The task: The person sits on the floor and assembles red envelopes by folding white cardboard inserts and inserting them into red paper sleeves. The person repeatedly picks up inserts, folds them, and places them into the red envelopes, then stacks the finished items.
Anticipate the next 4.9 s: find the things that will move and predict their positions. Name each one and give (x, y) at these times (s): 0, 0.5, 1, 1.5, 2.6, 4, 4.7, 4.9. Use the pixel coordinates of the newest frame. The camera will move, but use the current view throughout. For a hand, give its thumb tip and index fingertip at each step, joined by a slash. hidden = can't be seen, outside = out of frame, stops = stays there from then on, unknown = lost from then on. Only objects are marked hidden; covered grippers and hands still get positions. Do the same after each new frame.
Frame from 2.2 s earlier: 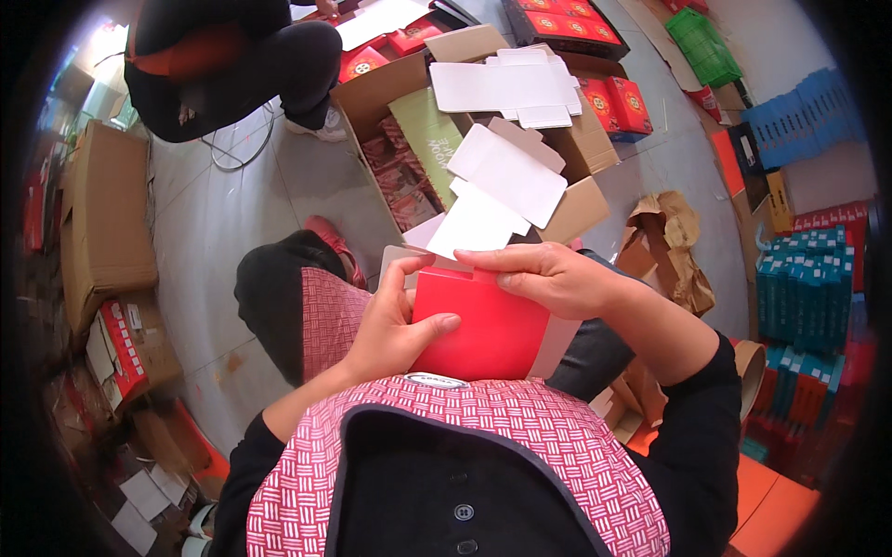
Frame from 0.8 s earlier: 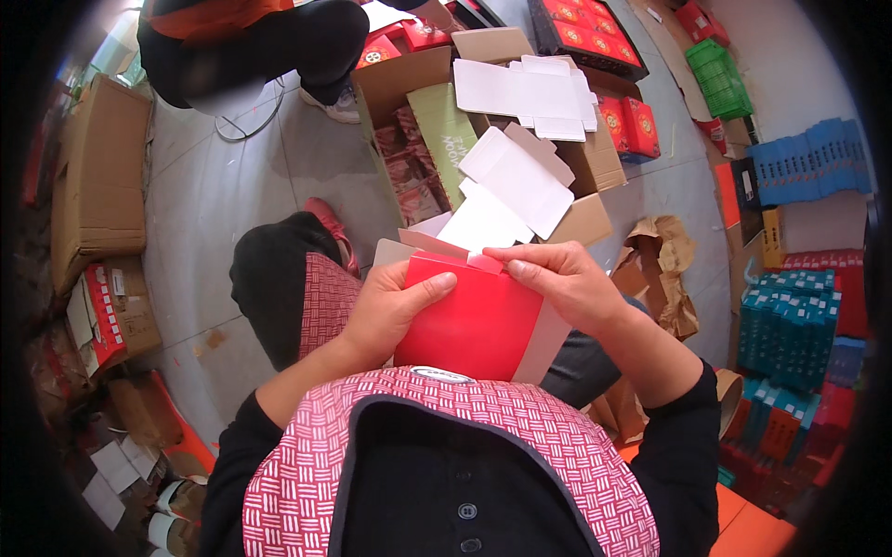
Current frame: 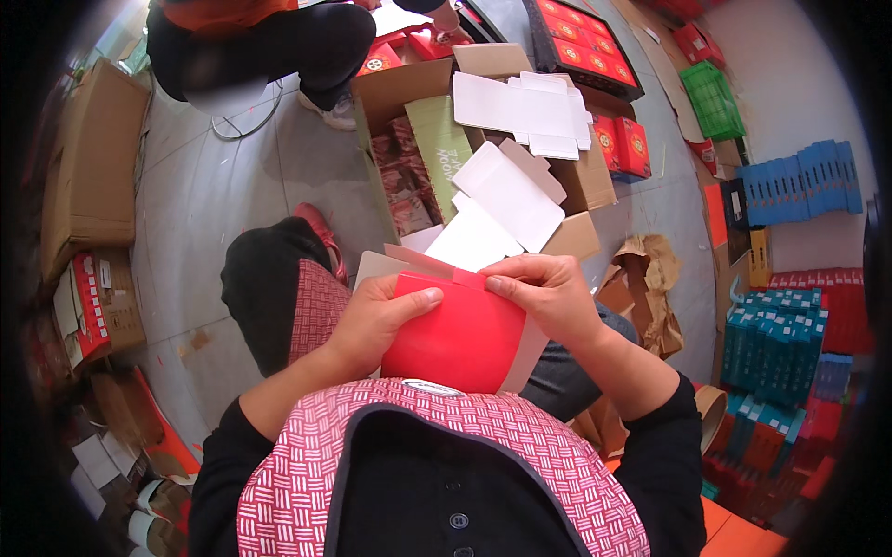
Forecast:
red cardboard box blank: (456, 330) (453, 327) (449, 323) (449, 322) (435, 326) (411, 318) (376, 304) (364, 302)
left hand: (435, 293)/(447, 291) (439, 295)/(450, 291) (436, 291)/(450, 292) (442, 292)/(455, 293) (441, 300)/(449, 304) (421, 302)/(432, 301) (398, 265)/(405, 262) (376, 261)/(385, 255)
right hand: (493, 281)/(485, 276) (492, 281)/(483, 272) (493, 287)/(485, 280) (488, 289)/(468, 278) (473, 295)/(458, 290) (462, 293)/(442, 258) (430, 260)/(404, 219) (419, 265)/(392, 225)

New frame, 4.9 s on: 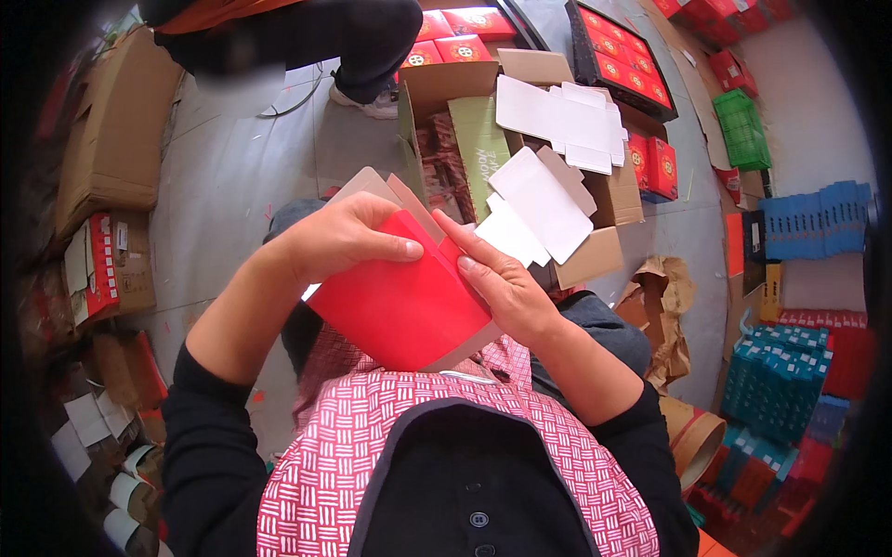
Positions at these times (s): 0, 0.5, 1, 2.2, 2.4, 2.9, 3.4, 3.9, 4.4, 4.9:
red cardboard box blank: (401, 290) (394, 286) (393, 286) (398, 223) (432, 234) (494, 251) (582, 319) (576, 350) stops
left hand: (421, 250)/(427, 246) (415, 237)/(420, 242) (416, 234)/(419, 240) (360, 198)/(319, 138) (392, 201)/(375, 138) (449, 178)/(469, 176) (574, 245)/(579, 232) (590, 293)/(597, 280) (596, 304)/(607, 260) (587, 307)/(602, 270)
right hand: (460, 259)/(437, 217) (451, 259)/(430, 215) (450, 264)/(434, 221) (452, 258)/(476, 191) (512, 207)/(501, 173) (569, 217)/(549, 205) (639, 310)/(644, 295) (612, 306)/(604, 280) (627, 295)/(605, 275) (606, 311)/(598, 287)

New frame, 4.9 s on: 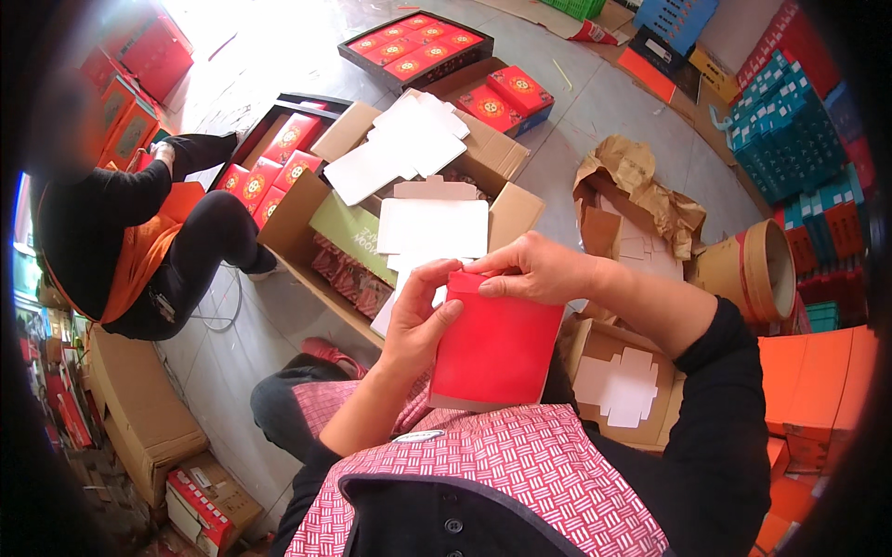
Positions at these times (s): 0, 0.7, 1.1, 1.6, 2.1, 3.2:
left hand: (462, 304)/(453, 263) (460, 301)/(459, 282) (457, 300)/(456, 284) (449, 310)/(448, 296) (469, 333)/(463, 316) (460, 317)/(458, 315)
right hand: (486, 290)/(471, 274) (505, 248)/(503, 250) (535, 285)/(523, 277) (542, 295)/(539, 292) (528, 327)/(534, 313) (510, 339)/(530, 276)

